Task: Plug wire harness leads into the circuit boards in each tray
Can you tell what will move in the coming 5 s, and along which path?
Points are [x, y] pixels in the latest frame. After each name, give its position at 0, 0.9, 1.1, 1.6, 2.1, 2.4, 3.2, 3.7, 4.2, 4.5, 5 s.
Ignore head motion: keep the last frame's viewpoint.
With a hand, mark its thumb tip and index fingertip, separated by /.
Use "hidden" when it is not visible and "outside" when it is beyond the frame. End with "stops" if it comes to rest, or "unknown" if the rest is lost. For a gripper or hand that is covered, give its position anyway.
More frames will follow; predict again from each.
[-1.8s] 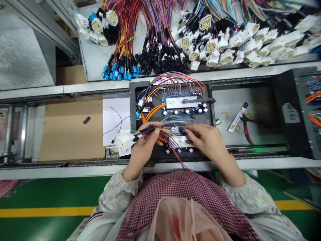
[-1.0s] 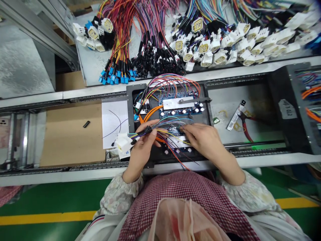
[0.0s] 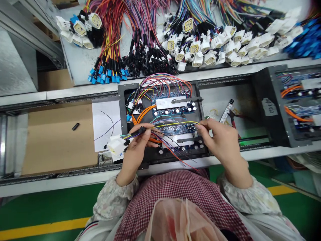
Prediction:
right hand: [196, 126]/[197, 129] [192, 126]/[191, 122] [176, 141]/[176, 140] [168, 132]/[165, 131] [167, 133]/[165, 132] [166, 132]/[164, 132] [195, 129]/[195, 129] [190, 129]/[188, 126] [187, 131]/[184, 129] [185, 129]/[182, 128] [171, 136]/[168, 136]

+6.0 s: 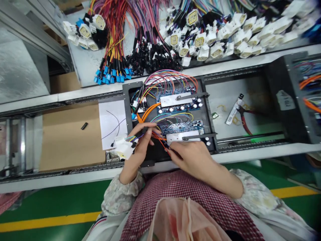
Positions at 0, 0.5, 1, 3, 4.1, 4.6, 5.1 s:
wire harness with white connectors: [139, 135] [139, 134] [139, 133] [143, 149] hidden hidden hidden
wire harness with black connectors: hidden hidden hidden [134, 0] [158, 138] [156, 137] [149, 133]
left hand: [153, 129]/[155, 124] [155, 128]/[156, 125] [154, 128]/[154, 125] [145, 2]/[154, 3] [168, 138]/[176, 139] [166, 141]/[166, 140] [157, 133]/[161, 128]
right hand: [171, 149]/[176, 152] [197, 127]/[195, 126] [196, 144]/[198, 139] [206, 117]/[198, 113] [183, 148]/[176, 148] [184, 148]/[184, 150] [181, 130]/[179, 129]

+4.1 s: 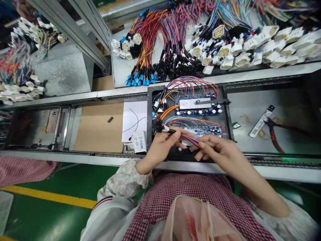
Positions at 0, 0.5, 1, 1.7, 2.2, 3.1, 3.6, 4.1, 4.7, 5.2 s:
wire harness with black connectors: [175, 133] [172, 133] [165, 129] [166, 128] [165, 129] stops
left hand: [184, 132]/[191, 135] [181, 136]/[182, 136] [174, 128]/[178, 125] [174, 126]/[178, 124] [173, 126]/[177, 124] [172, 125]/[176, 123] [171, 126]/[175, 122] [170, 125]/[175, 123] [172, 126]/[177, 122] [172, 125]/[176, 121]
right hand: [197, 145]/[190, 146] [199, 146]/[198, 149] [196, 131]/[194, 131] [196, 131]/[193, 130] [195, 130]/[196, 129] [189, 128]/[189, 128] [189, 129]/[189, 129] [193, 135]/[191, 135] [189, 135]/[191, 130] [199, 131]/[199, 132]

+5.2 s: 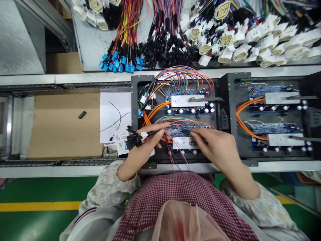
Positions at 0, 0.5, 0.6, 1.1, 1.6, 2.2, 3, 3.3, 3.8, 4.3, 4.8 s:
left hand: [165, 130]/[170, 125] [166, 131]/[169, 127] [165, 131]/[168, 123] [166, 131]/[169, 131] [165, 132]/[168, 128] [163, 129]/[166, 128] [161, 129]/[167, 125] [164, 131]/[169, 126] [163, 130]/[167, 125] stops
right hand: [193, 134]/[192, 134] [191, 134]/[190, 133] [192, 134]/[192, 132] [214, 134]/[218, 140] [209, 132]/[208, 130] [188, 137]/[184, 134] [183, 146]/[184, 145] [183, 135]/[180, 133] [181, 133]/[179, 132] [211, 137]/[213, 141] [203, 133]/[201, 132]

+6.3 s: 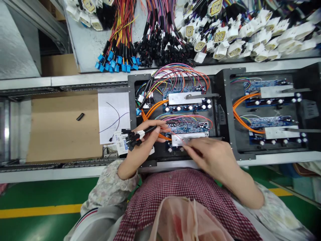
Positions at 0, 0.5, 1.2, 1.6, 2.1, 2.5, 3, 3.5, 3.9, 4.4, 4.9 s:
wire harness with black connectors: [150, 129] [165, 120] [163, 120] [152, 136] hidden hidden hidden hidden hidden hidden hidden
wire harness with blue connector: hidden hidden hidden hidden [241, 132] [176, 151] [155, 139] [128, 143] [119, 146] stops
left hand: [161, 128]/[166, 123] [159, 134]/[165, 123] [163, 137]/[163, 117] [128, 58]/[125, 55] [228, 138]/[227, 127] [184, 156]/[195, 154] [162, 146]/[165, 140] [131, 149]/[134, 138] [118, 156]/[121, 145] [117, 154]/[119, 142] [116, 150]/[120, 142]
right hand: [187, 146]/[190, 148] [188, 132]/[186, 132] [190, 135]/[189, 133] [196, 140]/[192, 137] unknown

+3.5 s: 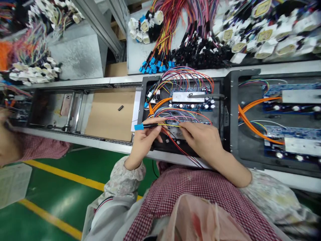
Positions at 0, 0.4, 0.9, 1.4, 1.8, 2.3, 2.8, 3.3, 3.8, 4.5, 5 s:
wire harness with blue connector: [159, 125] [151, 127] [151, 128] [151, 127] [150, 126] [146, 125] [147, 123] stops
left hand: [162, 127]/[165, 120] [152, 131]/[154, 123] [151, 130]/[153, 122] [150, 127]/[153, 122] [151, 127]/[153, 121] [147, 125]/[150, 120] [150, 122]/[151, 118] [151, 122]/[151, 117] [149, 122]/[149, 118] stops
right hand: [182, 128]/[179, 127] [172, 127]/[170, 125] [170, 127]/[168, 125] [170, 125]/[168, 123] [169, 124]/[171, 124] [186, 148]/[195, 154] [212, 129]/[213, 131] [210, 129]/[214, 131] [207, 139]/[215, 147] [218, 128]/[216, 128] [216, 129]/[217, 126]

